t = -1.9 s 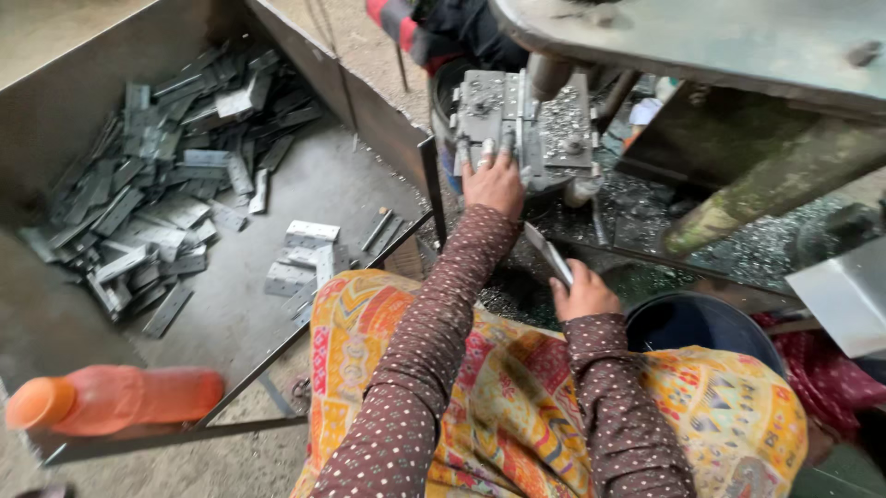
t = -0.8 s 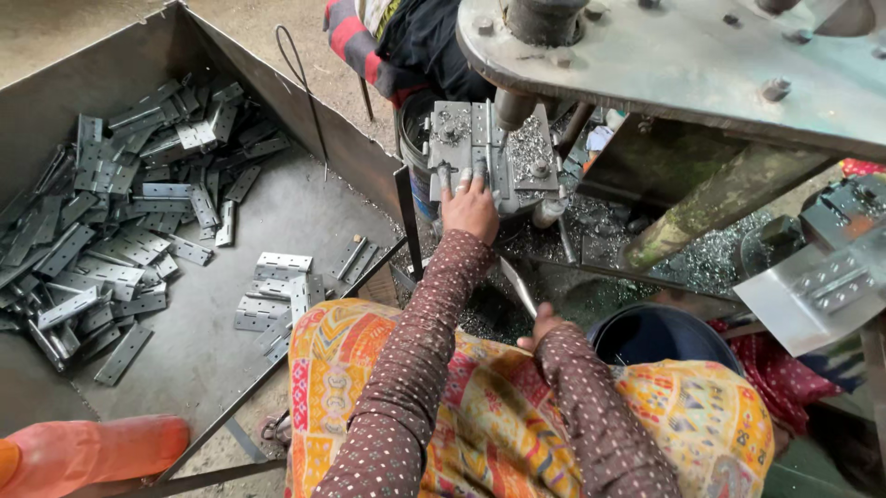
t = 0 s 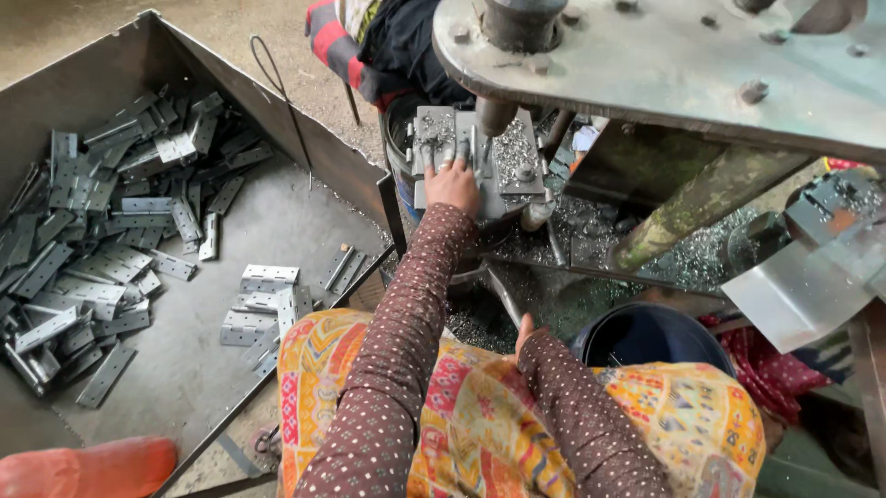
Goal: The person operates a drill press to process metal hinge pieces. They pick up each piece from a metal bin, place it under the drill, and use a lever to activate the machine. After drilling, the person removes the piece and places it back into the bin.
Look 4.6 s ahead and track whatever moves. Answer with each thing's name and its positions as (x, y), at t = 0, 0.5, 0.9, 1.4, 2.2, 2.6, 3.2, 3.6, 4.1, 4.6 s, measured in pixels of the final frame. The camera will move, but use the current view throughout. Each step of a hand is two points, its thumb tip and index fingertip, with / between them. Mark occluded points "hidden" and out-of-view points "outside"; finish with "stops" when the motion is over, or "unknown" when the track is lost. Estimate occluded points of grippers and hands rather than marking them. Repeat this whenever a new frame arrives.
bent metal drill press lever: (504, 295) (504, 287) (507, 281) (509, 272) (505, 289) (506, 273) (503, 292) (508, 292) (523, 268) (525, 275)
steel hinge with holes: (473, 147) (474, 128) (480, 201) (474, 176) (475, 167) (477, 150) (475, 146) (476, 134) stops
left hand: (471, 171)/(469, 176) (466, 155)/(470, 157) (463, 230)/(471, 205) (470, 194)/(471, 176) (482, 192)/(466, 185) (475, 186)/(471, 181) (473, 177)/(469, 172) (475, 165)/(469, 167) (337, 229)/(326, 214) (290, 297)/(298, 278)
right hand: (505, 344)/(530, 322) (509, 338)/(531, 325) (516, 308)/(539, 298) (517, 302)/(539, 296) (523, 307)/(533, 331) (517, 332)/(536, 310) (510, 338)/(535, 317) (515, 329)/(541, 314) (534, 293)/(554, 286) (531, 295)/(552, 293)

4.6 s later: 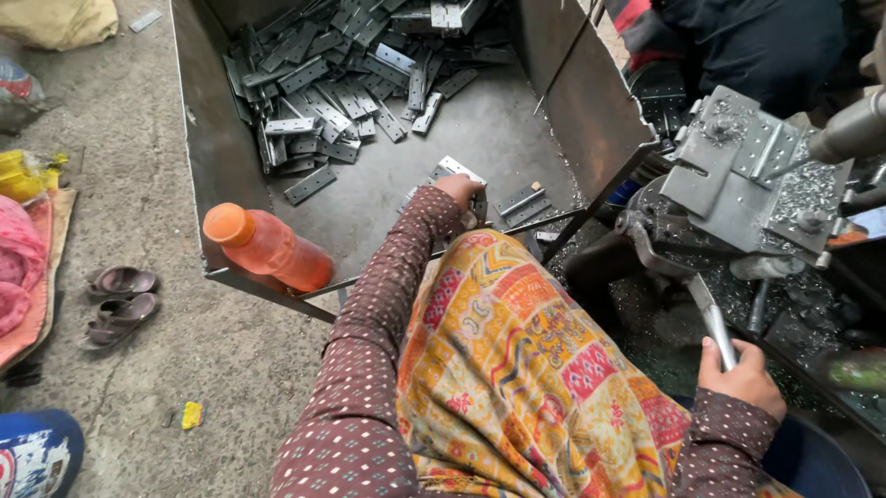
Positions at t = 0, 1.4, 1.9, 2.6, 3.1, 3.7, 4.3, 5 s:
bent metal drill press lever: (710, 315) (696, 312) (656, 317) (669, 315) (662, 320) (688, 307) (699, 303) (683, 309)
steel hinge with holes: (768, 149) (768, 149) (768, 149) (785, 112) hidden hidden hidden hidden
steel hinge with holes: (472, 202) (720, 200) (744, 189) (756, 162) (754, 164) (770, 157) (780, 178) (739, 193)
left hand: (465, 204)/(480, 192) (694, 234)/(693, 197) (715, 211)/(707, 197) (712, 199)/(709, 192) (715, 196)/(711, 190) (725, 211)/(714, 202) (743, 192)/(750, 173) (715, 223)/(699, 216)
right hand: (705, 338)/(729, 350) (686, 334)/(708, 339) (648, 363)/(676, 373) (638, 369)/(674, 365) (637, 366)/(669, 363) (674, 342)/(705, 341) (689, 334)/(716, 334) (662, 354)/(697, 351)

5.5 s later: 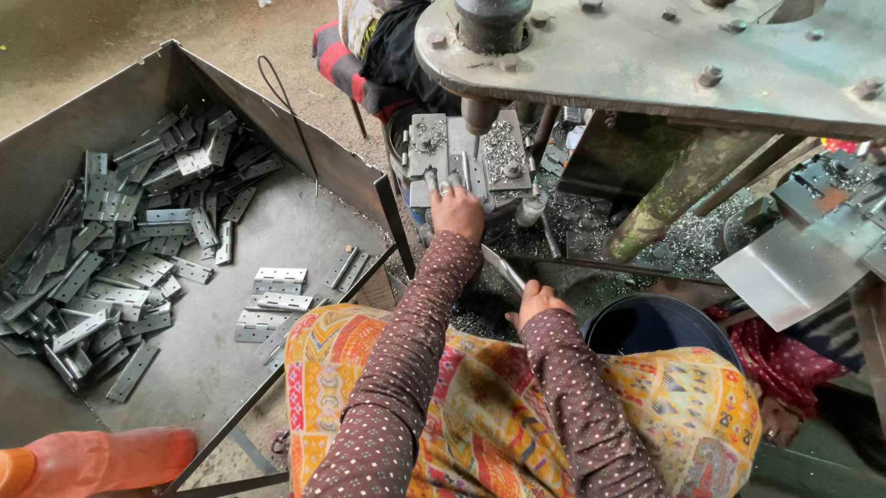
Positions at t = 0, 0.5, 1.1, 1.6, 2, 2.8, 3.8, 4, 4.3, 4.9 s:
bent metal drill press lever: (504, 270) (509, 266) (508, 276) (511, 279) (510, 282) (510, 278) (515, 276) (507, 289) (511, 282) (509, 291)
steel hinge with holes: (468, 172) (470, 170) (471, 169) (469, 170) (469, 171) (468, 174) (470, 166) (466, 156) (467, 163) (465, 152)
left hand: (469, 201)/(463, 199) (472, 195)/(464, 196) (473, 192)/(468, 188) (481, 195)/(470, 204) (477, 195)/(465, 205) (481, 194)/(465, 201) (479, 198)/(468, 199) (474, 193)/(475, 185) (474, 205)/(468, 203) (472, 195)/(468, 197)
right hand: (512, 323)/(536, 300) (517, 316)/(541, 293) (516, 329)/(541, 304) (517, 325)/(540, 298) (515, 333)/(539, 305) (519, 327)/(542, 305) (527, 329)/(548, 306) (517, 338)/(540, 317) (522, 336)/(545, 311) (518, 344)/(541, 311)

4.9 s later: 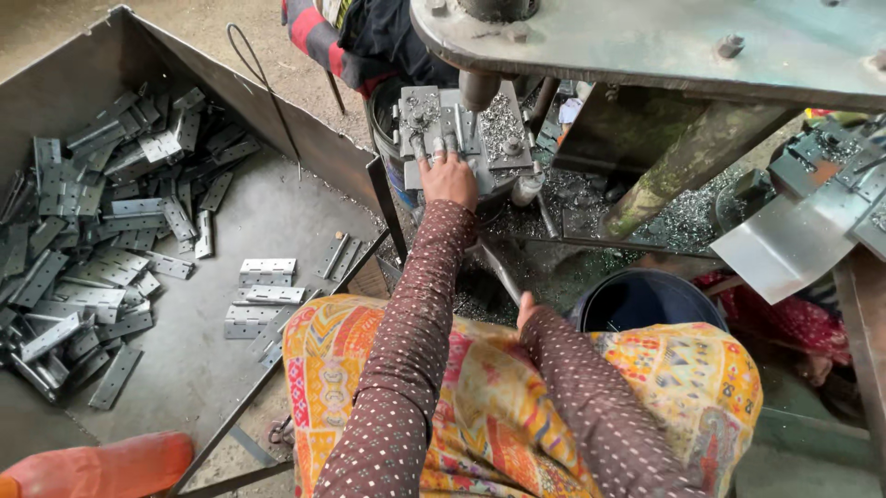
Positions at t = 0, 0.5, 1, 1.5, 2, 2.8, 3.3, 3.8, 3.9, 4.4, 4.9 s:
bent metal drill press lever: (501, 274) (502, 277) (512, 259) (516, 250) (516, 251) (514, 257) (510, 261) (504, 261) (502, 261) (503, 263) (503, 275)
steel hinge with holes: (460, 130) (462, 117) (457, 92) hidden hidden hidden hidden hidden hidden hidden hidden
steel hinge with holes: (273, 295) (273, 295) (273, 295) (273, 295) (273, 295) (267, 286) (264, 268) (461, 180) (466, 180) (463, 166) (462, 160)
left hand: (466, 176)/(462, 178) (475, 161)/(468, 166) (455, 143)/(448, 117) (308, 247)/(299, 224) (285, 328)/(275, 301) (291, 308)/(271, 284) (268, 280)/(260, 274) (454, 195)/(426, 178) (457, 204)/(441, 189) (466, 187)/(455, 177) (465, 185)/(456, 188)
right hand: (511, 327)/(533, 294) (513, 328)/(537, 288) (524, 287)/(543, 280) (529, 280)/(546, 268) (536, 282)/(553, 280) (526, 284)/(542, 273) (523, 284)/(539, 274) (515, 286)/(530, 272) (515, 285)/(530, 272) (514, 301)/(532, 279) (512, 327)/(536, 304)

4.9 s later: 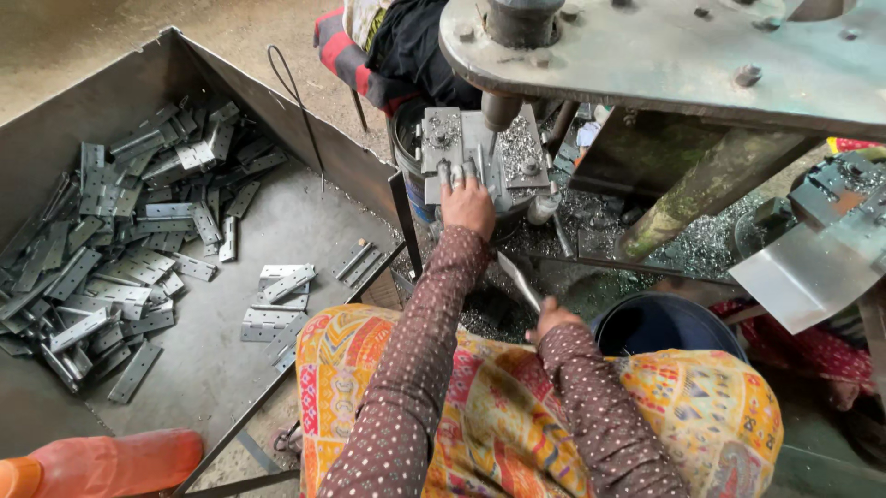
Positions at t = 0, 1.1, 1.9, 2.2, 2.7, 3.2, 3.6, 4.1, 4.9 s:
steel hinge with holes: (480, 166) (476, 129) (479, 204) (470, 175) (480, 168) (481, 160) (476, 153) (477, 139) hidden
left hand: (483, 191)/(474, 193) (475, 165)/(471, 161) (486, 203)/(485, 192) (475, 190)/(476, 172) (483, 195)/(477, 183) (479, 185)/(474, 181) (480, 180)/(471, 181) (473, 180)/(469, 177) (448, 181)/(452, 154)
right hand: (528, 333)/(552, 310) (522, 330)/(545, 314) (528, 291)/(548, 286) (527, 294)/(548, 289) (528, 303)/(549, 294) (531, 325)/(552, 305) (525, 343)/(548, 318) (527, 334)/(547, 318) (531, 299)/(552, 293)

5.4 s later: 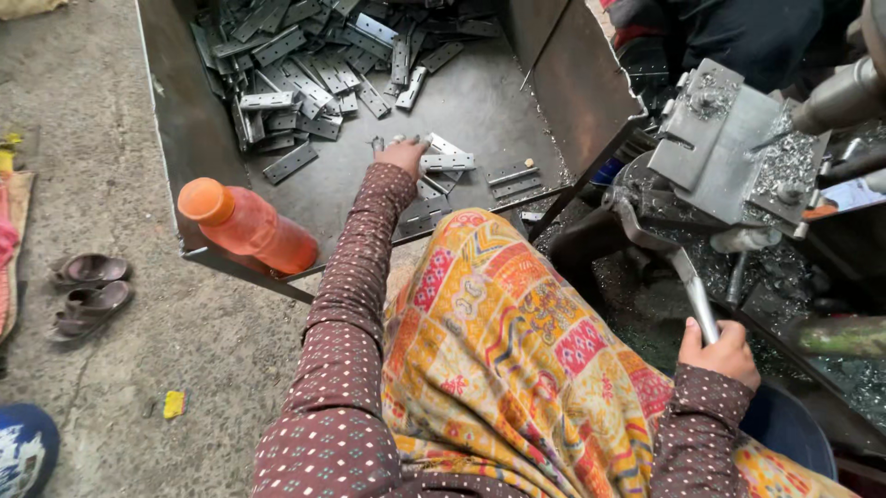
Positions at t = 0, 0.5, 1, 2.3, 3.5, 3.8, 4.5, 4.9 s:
bent metal drill press lever: (694, 289) (693, 283) (685, 287) (658, 288) (655, 292) (651, 286) (672, 278) (671, 281)
steel hinge with holes: (446, 162) (457, 155) (537, 134) (715, 170) (736, 130) (744, 116) (729, 218) (719, 181)
left hand: (418, 164)/(427, 140) (442, 154)/(449, 143) (506, 143)/(533, 127) (708, 193)/(692, 179) (699, 169)/(693, 165) (705, 159)/(694, 161) (695, 226)/(704, 214) (697, 186)/(711, 167)
right hand: (690, 320)/(716, 332) (689, 317)/(716, 325) (681, 313)/(702, 321) (641, 335)/(666, 336) (623, 346)/(656, 342) (625, 338)/(658, 336) (665, 309)/(686, 320) (662, 309)/(684, 318)

